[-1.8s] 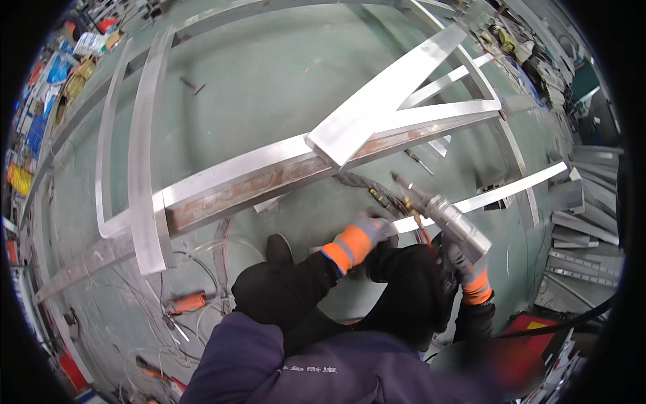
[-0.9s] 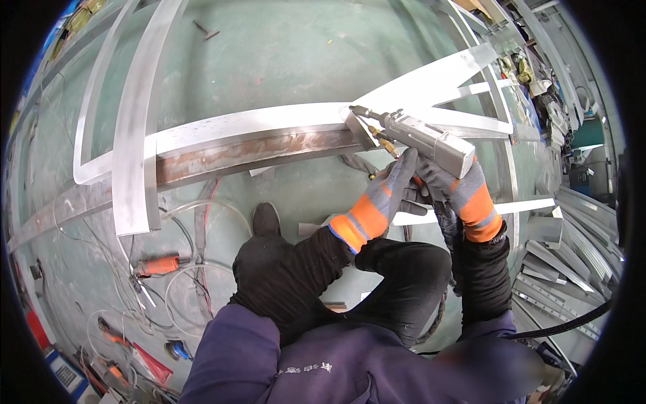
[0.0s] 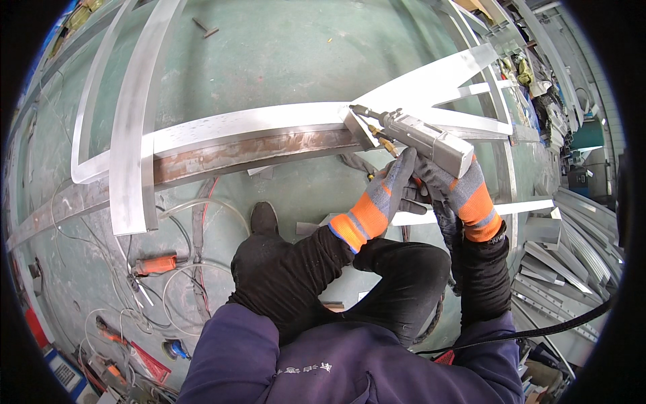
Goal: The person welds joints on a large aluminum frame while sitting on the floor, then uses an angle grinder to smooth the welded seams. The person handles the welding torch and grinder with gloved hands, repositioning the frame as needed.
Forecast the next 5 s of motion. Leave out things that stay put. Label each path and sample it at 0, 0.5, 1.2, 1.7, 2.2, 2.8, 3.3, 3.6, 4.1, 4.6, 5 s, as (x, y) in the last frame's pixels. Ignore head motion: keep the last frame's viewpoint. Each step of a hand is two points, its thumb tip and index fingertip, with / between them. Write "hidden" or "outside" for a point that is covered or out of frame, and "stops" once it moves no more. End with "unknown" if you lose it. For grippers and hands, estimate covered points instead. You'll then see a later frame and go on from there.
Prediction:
silver handheld welding gun: (424, 139) (425, 140) (427, 147) (431, 153) (434, 158) (437, 164) (441, 171) (443, 176) (445, 182) (447, 189) (449, 197)
left hand: (403, 146)/(425, 170) (403, 146)/(426, 167) (408, 155)/(428, 176) (411, 161)/(431, 177) (416, 167)/(434, 182) (419, 175)/(436, 190) (423, 180)/(439, 198) (422, 184)/(437, 203) (423, 195)/(438, 204) (424, 204)/(440, 207) (428, 209)/(441, 218)
right hand: (422, 169)/(429, 138) (423, 168)/(429, 140) (426, 175)/(432, 145) (428, 182)/(432, 154) unknown

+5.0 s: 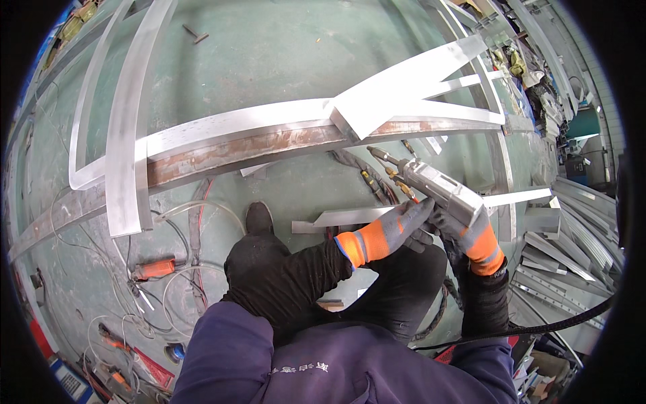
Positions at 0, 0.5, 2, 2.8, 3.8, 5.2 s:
silver handheld welding gun: (439, 187) (421, 139) (413, 131) (421, 142) (429, 159) (441, 191)
left hand: (419, 199)/(433, 209) (400, 150)/(420, 168) (394, 140)/(423, 160) (405, 153)/(429, 173) (413, 169)/(434, 186) (419, 205)/(436, 213)
right hand: (438, 221)/(438, 197) (420, 172)/(421, 150) (414, 163)/(416, 135) (422, 176)/(423, 147) (429, 193)/(428, 166) (439, 220)/(440, 195)

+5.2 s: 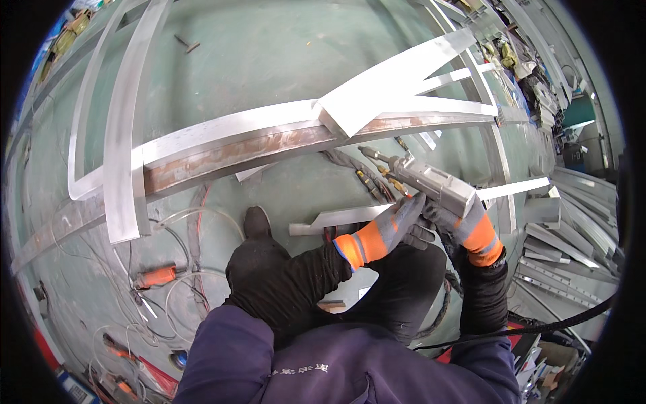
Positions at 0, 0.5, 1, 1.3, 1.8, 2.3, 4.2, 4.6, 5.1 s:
silver handheld welding gun: (432, 183) (437, 248) (376, 290) (370, 301) (370, 301) (370, 301) (370, 301) (370, 301) (356, 346)
wide rectangular aluminum tube: (399, 78) (399, 78) (405, 75) (400, 74) (414, 86) (422, 100) (414, 88) stops
left hand: (412, 199)/(430, 207) (417, 261)/(402, 261) (315, 108)/(303, 96) (323, 116)/(306, 103) (345, 126)/(331, 123) (373, 158)/(359, 133) (349, 143)/(339, 129) (308, 143)/(305, 129) (279, 163)/(279, 155)
right hand: (432, 213)/(432, 187) (421, 270)/(428, 247) (377, 308)/(375, 281) (398, 254)/(386, 238) (384, 129)/(363, 127) (408, 139)/(379, 131) (392, 140)/(369, 146) (372, 250)/(365, 225) (368, 358)/(365, 332)

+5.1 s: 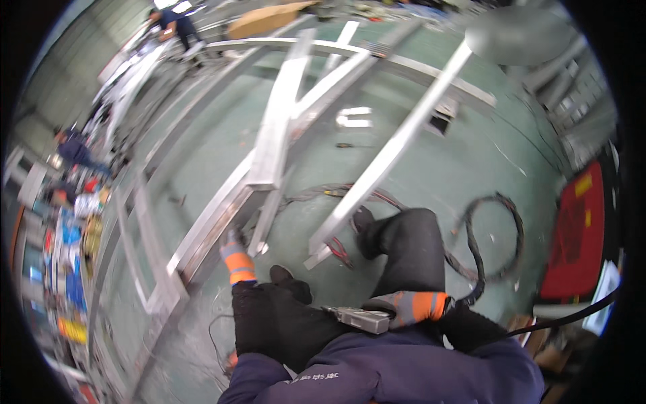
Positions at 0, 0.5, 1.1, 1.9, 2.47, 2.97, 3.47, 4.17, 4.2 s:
silver handheld welding gun: (360, 319) (454, 214) (427, 213) (411, 223) (395, 208) stops
left hand: (232, 228)/(234, 224) (233, 260)/(232, 254) (248, 287)/(244, 281) (261, 277)/(257, 269) (255, 289)/(253, 285) (244, 296)/(242, 291) (256, 269)/(256, 264) (321, 256)/(310, 256) (322, 256)/(311, 257)
right hand: (384, 326)/(366, 303) (462, 230)/(461, 208) (434, 230)/(438, 216) (419, 240)/(421, 231) (425, 186)/(424, 177) (370, 243)/(364, 234) (329, 235)/(329, 224) (315, 255)/(320, 249) (314, 256)/(319, 251)

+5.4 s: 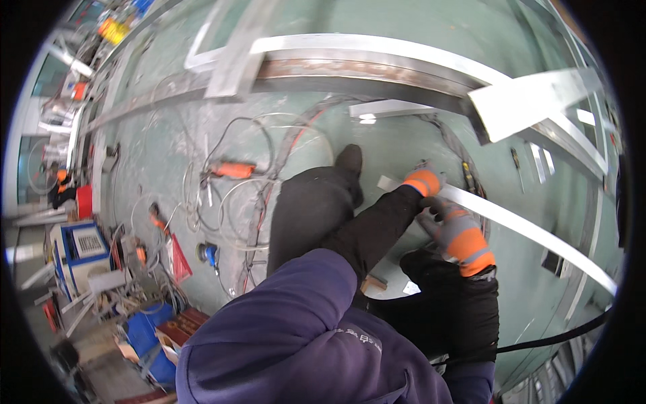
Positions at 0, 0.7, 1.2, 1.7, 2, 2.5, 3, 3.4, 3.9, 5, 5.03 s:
clear coiled air hose: (247, 207) (253, 218) (266, 218) (258, 217) (248, 221) (250, 230) (251, 221) (244, 200) (213, 226) (169, 272) (169, 272)
left hand: (441, 174)/(425, 164) (244, 216)/(236, 212) (308, 294)/(311, 284) (281, 264)/(281, 262) (247, 262)/(248, 260) (242, 320)/(241, 320) (288, 240)/(276, 228) (215, 198)/(191, 198) (161, 247)/(160, 243) (225, 233)/(221, 235) (227, 232)/(222, 235)
right hand: (421, 218)/(426, 202) (496, 237)/(498, 225) (503, 254)/(506, 247) (492, 234)/(495, 228) (462, 205)/(469, 197) (462, 205)/(469, 197) (465, 201)/(470, 193) (458, 187)/(463, 185) (433, 171)/(436, 170) (444, 174)/(447, 174) (443, 174)/(447, 173)

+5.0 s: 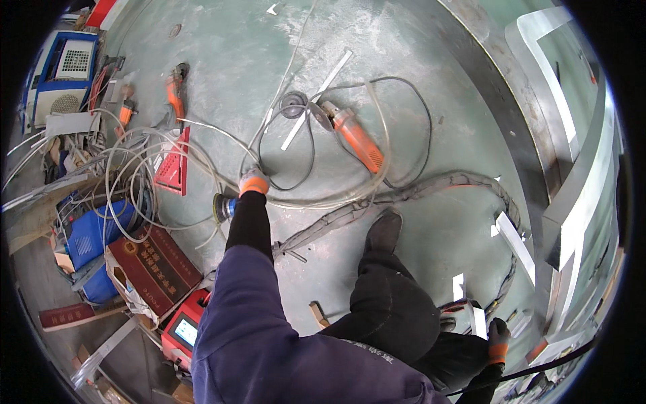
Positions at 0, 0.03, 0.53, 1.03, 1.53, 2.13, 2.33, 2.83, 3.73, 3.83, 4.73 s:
orange angle grinder with white cord: (176, 94) (176, 94) (163, 106) (343, 303) (303, 203) (267, 208) (253, 259) (386, 379) outside outside (486, 393)
left hand: (266, 174)/(255, 168) (270, 175)/(258, 170) (307, 234)/(315, 212) (396, 399)/(406, 390) (295, 226)/(318, 236) (123, 242)/(169, 244) unknown
right hand: (493, 323)/(492, 321) (493, 323)/(492, 320) (493, 330)/(497, 324) (409, 380)/(411, 362) outside outside outside outside/(439, 392) outside outside/(507, 398) (493, 392)/(496, 382)

